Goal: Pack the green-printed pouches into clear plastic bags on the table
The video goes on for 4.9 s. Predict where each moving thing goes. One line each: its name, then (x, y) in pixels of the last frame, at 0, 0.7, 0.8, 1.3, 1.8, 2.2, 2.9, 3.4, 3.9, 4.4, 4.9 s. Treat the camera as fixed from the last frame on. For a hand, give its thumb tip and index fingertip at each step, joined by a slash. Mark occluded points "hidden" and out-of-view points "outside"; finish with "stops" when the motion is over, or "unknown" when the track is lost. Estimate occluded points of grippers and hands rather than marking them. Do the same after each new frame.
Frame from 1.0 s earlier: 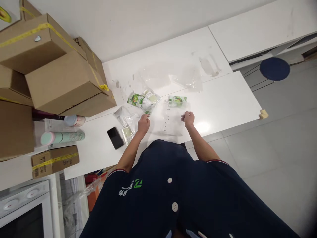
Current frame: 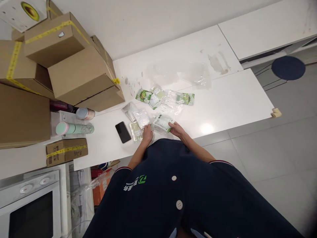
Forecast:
green avocado-print pouch: (164, 123) (163, 124) (163, 126) (166, 119) (165, 116) (165, 119) (168, 111) (170, 117) (167, 128) (166, 132) (164, 132)
clear plastic bag: (164, 112) (166, 111) (167, 109) (167, 111) (167, 108) (166, 114) (169, 111) (171, 115) (167, 127) (166, 130) (164, 131)
left hand: (151, 132)/(151, 125) (156, 128)/(159, 127) (158, 128)/(161, 127) (160, 115)/(159, 113) (161, 112)/(159, 110) (159, 121)/(159, 119) (162, 112)/(158, 113) (165, 121)/(163, 125) (165, 118)/(165, 118) (160, 124)/(163, 125) (160, 129)/(160, 125)
right hand: (168, 123)/(168, 122) (166, 130)/(168, 123) (166, 133)/(166, 125) (170, 117)/(173, 118) (170, 123)/(168, 114) (175, 120)/(171, 119) (178, 109)/(182, 108) (175, 112)/(175, 113) (171, 119)/(169, 119) (169, 123)/(169, 124) (167, 129)/(167, 129)

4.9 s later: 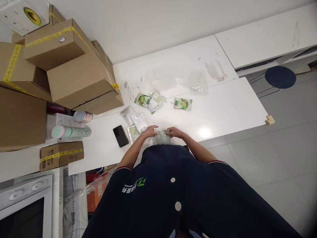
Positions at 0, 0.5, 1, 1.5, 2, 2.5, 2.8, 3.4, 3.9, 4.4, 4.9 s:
green avocado-print pouch: (162, 138) (154, 125) (152, 127) stops
green avocado-print pouch: (183, 104) (183, 104) (183, 104) (183, 104) (183, 104) (182, 104) (188, 101) (171, 126) (169, 129) (170, 127) (173, 116)
clear plastic bag: (162, 136) (154, 124) (152, 127) stops
clear plastic bag: (192, 82) (192, 82) (192, 82) (191, 81) (170, 126) (169, 121) (172, 119) (175, 120) (173, 117) (173, 114) (175, 110)
left hand: (158, 134)/(158, 130) (151, 133)/(153, 134) (152, 139)/(153, 134) (156, 134)/(155, 136) (159, 118)/(160, 122) (155, 129)/(153, 127) (158, 128)/(157, 128) (157, 120)/(162, 125) (165, 129)/(161, 126) (165, 123)/(163, 122) (168, 126)/(172, 119)
right hand: (165, 134)/(165, 134) (159, 130)/(157, 132) (178, 105)/(176, 104) (198, 83)/(197, 83) (178, 131)/(173, 129) (189, 103)/(188, 98) (194, 103)/(194, 104) (177, 123)/(178, 124) (173, 127)/(175, 125) (178, 132)/(174, 127) (179, 114)/(179, 116)

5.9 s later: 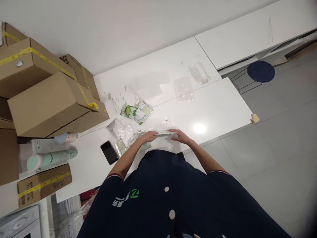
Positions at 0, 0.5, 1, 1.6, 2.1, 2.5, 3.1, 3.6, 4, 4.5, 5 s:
green avocado-print pouch: (164, 134) (160, 127) (159, 128) (161, 133) (160, 138) (158, 141) (158, 144) (155, 138) (153, 138) (153, 136) (151, 137)
clear plastic bag: (163, 129) (160, 126) (160, 128) (161, 132) (160, 137) (158, 141) (158, 144) (155, 138) (153, 138) (153, 136) (151, 137)
clear plastic bag: (184, 89) (184, 89) (184, 89) (184, 89) (184, 89) (184, 89) (184, 89) (184, 89) (184, 89) (183, 87) (175, 108)
left hand: (156, 137)/(159, 135) (152, 126)/(151, 127) (152, 130)/(155, 125) (166, 128)/(162, 127) (158, 128)/(159, 122) (156, 134)/(156, 130) (159, 134)/(159, 132) (156, 136)/(155, 131) (155, 141)/(154, 132) (157, 136)/(156, 129) (164, 119)/(164, 119)
right hand: (171, 138)/(169, 132) (169, 125)/(169, 128) (167, 125)/(171, 125) (168, 127)/(171, 128) unknown

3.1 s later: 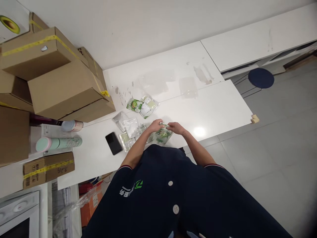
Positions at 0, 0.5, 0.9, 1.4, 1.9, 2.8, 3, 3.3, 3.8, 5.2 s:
green avocado-print pouch: (163, 134) (160, 130) (158, 130) stops
green avocado-print pouch: (145, 110) (145, 110) (145, 110) (145, 110) (145, 110) (145, 110) (145, 110) (145, 110) (146, 108) (187, 128)
clear plastic bag: (163, 134) (160, 130) (158, 130) stops
clear plastic bag: (188, 87) (188, 87) (188, 87) (189, 85) (180, 103) (178, 116) (176, 123) (175, 119) (181, 111) (179, 113)
left hand: (164, 126)/(164, 124) (160, 129)/(160, 125) (159, 134)/(159, 125) (162, 129)/(161, 123) (170, 112)/(169, 113) (159, 110)/(158, 110) (166, 118)/(161, 113) (168, 120)/(168, 118) (151, 113)/(148, 109) (184, 123)/(182, 125)
right hand: (167, 128)/(169, 129) (161, 132)/(163, 135) (164, 128)/(166, 131) (191, 96)/(188, 92) (181, 112)/(181, 113) (193, 125)/(191, 126) (187, 130)/(188, 131) (182, 125)/(185, 126) (179, 128)/(180, 130) (177, 134)/(178, 134)

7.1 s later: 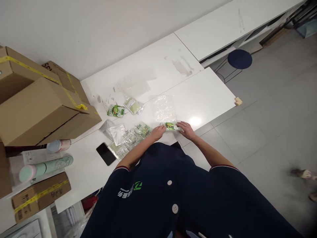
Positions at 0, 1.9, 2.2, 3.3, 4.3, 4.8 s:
green avocado-print pouch: (171, 126) (166, 112) (164, 110) (165, 126) (164, 128) (163, 129)
clear plastic bag: (165, 112) (166, 111) (163, 110) (165, 124) (164, 126) (163, 129)
left hand: (162, 131)/(167, 128) (159, 110)/(158, 108) (154, 108)/(152, 106) (159, 120)/(158, 122) (158, 123)/(158, 114) (160, 125)/(159, 120)
right hand: (178, 130)/(175, 124) (174, 114)/(174, 115) (172, 111)/(174, 111) (165, 132)/(170, 132) (168, 118)/(167, 118) (166, 123)/(163, 120)

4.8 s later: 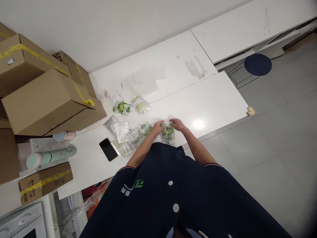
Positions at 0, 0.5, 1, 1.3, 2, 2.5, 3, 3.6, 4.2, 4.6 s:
green avocado-print pouch: (168, 132) (164, 128) (156, 127) (158, 126) stops
silver sachet with pale green label: (141, 105) (141, 105) (141, 105) (141, 105) (141, 105) (141, 105) (141, 105) (139, 103) (179, 109) (182, 118)
clear plastic bag: (168, 131) (164, 128) (156, 127) (158, 126) stops
clear plastic bag: (147, 80) (147, 80) (147, 80) (148, 82) (174, 86) (183, 104) (177, 87) (178, 107) (181, 109) (184, 111)
left hand: (165, 127)/(165, 122) (159, 124)/(158, 123) (152, 122)/(150, 120) (156, 129)/(155, 125) (168, 107)/(167, 110) (181, 107)/(182, 109) (152, 96)/(156, 97) (145, 107)/(141, 105) (174, 119)/(175, 115) (176, 127)/(179, 125)
right hand: (171, 125)/(169, 122) (164, 120)/(166, 119) (160, 108)/(160, 106) (159, 85)/(158, 85) (190, 91)/(190, 90) (185, 112)/(183, 112) (191, 107)/(190, 107) (183, 119)/(183, 120) (182, 122)/(181, 123) (186, 125)/(185, 125)

